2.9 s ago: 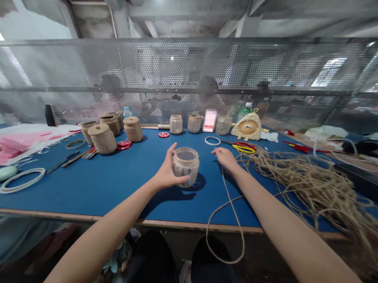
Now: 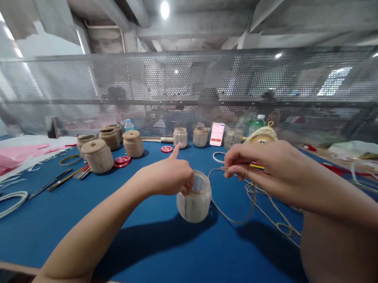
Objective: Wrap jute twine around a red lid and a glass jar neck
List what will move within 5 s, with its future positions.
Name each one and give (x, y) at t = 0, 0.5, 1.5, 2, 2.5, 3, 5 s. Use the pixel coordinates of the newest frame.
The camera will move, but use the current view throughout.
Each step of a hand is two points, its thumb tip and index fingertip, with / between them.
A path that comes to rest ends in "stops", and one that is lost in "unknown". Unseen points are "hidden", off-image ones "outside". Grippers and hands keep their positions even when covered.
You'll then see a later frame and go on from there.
jute twine strand: (232, 221) (228, 218) (219, 212) stops
right hand: (230, 167)/(229, 171) (212, 184)/(214, 195) (197, 186)/(206, 192) (199, 184)/(206, 190) (199, 183)/(206, 191) (197, 183)/(206, 192) (201, 184)/(209, 191)

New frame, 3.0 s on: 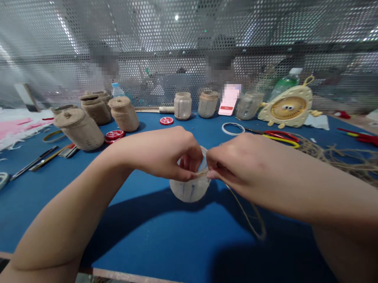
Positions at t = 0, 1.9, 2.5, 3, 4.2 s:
left hand: (192, 175)/(190, 178) (190, 175)/(196, 180) (203, 176)/(199, 178) (199, 175)/(201, 179) (194, 180)/(194, 188)
right hand: (212, 168)/(225, 180) (216, 168)/(230, 179) (217, 168)/(218, 178) (217, 170)/(216, 177) (218, 172)/(217, 175)

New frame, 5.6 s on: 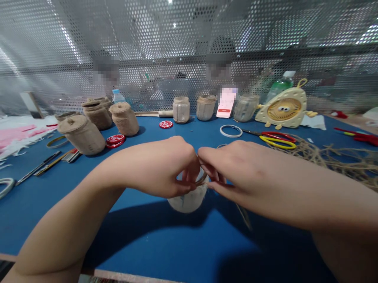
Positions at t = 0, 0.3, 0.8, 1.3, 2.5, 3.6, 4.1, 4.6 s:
clear glass jar with tape strips: (188, 190) (188, 191) (189, 193) (186, 174) (185, 159) (183, 160) stops
jute twine strand: (243, 217) (243, 217) (243, 216) (233, 202) (226, 183) (225, 185) (226, 182) (226, 182)
left hand: (191, 183)/(192, 189) (198, 191)/(195, 186) (199, 185)/(194, 190) (189, 158)/(192, 162) (185, 142)/(189, 147) (189, 146)/(182, 149) (184, 144)/(178, 148) (181, 143)/(177, 149)
right hand: (208, 177)/(210, 180) (209, 177)/(214, 181) (210, 176)/(210, 177) (209, 160)/(214, 161) (196, 140)/(207, 150) (190, 142)/(194, 146) (195, 141)/(205, 146) (195, 140)/(203, 146)

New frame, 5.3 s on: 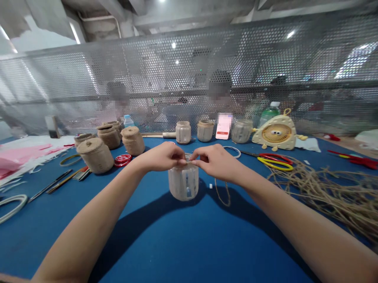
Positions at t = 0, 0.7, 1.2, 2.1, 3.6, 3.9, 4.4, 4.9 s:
jute twine strand: (222, 201) (222, 201) (223, 198) (222, 200) (221, 193) stops
left hand: (184, 162)/(179, 168) (191, 169)/(185, 168) (179, 162)/(182, 166) (177, 163)/(182, 167) (181, 160)/(184, 164) (187, 163)/(187, 166) (188, 165)/(185, 169) (187, 167)/(187, 169)
right hand: (194, 161)/(191, 164) (192, 164)/(192, 169) (192, 164)/(191, 161) (192, 164)/(197, 169) (195, 159)/(189, 158) (196, 164)/(200, 160) (197, 164)/(203, 170) (196, 163)/(202, 169)

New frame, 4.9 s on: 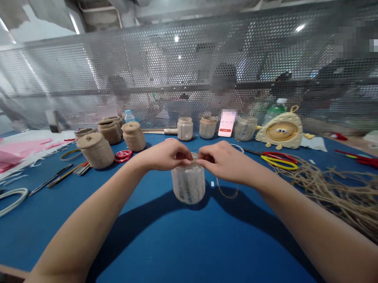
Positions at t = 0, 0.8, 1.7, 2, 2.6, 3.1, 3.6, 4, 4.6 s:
left hand: (189, 164)/(189, 166) (196, 164)/(187, 167) (190, 164)/(186, 167) (190, 164)/(186, 167) (184, 164)/(184, 168) (190, 164)/(182, 165) (192, 165)/(182, 167) stops
right hand: (199, 160)/(205, 167) (198, 162)/(200, 168) (201, 163)/(206, 169) (201, 162)/(206, 170) (196, 161)/(190, 159) (195, 160)/(189, 162) (196, 162)/(195, 162) (197, 163)/(201, 168) (196, 163)/(194, 161)

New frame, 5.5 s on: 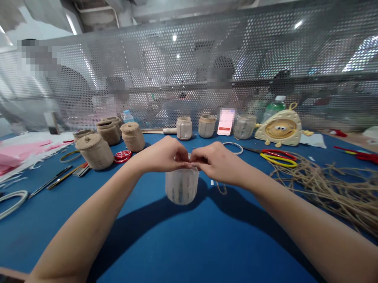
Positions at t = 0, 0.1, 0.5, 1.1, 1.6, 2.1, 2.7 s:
left hand: (194, 168)/(185, 166) (194, 167)/(183, 166) (185, 165)/(184, 167) (186, 164)/(183, 167) (192, 166)/(184, 168) (193, 165)/(184, 169) (190, 161)/(186, 160)

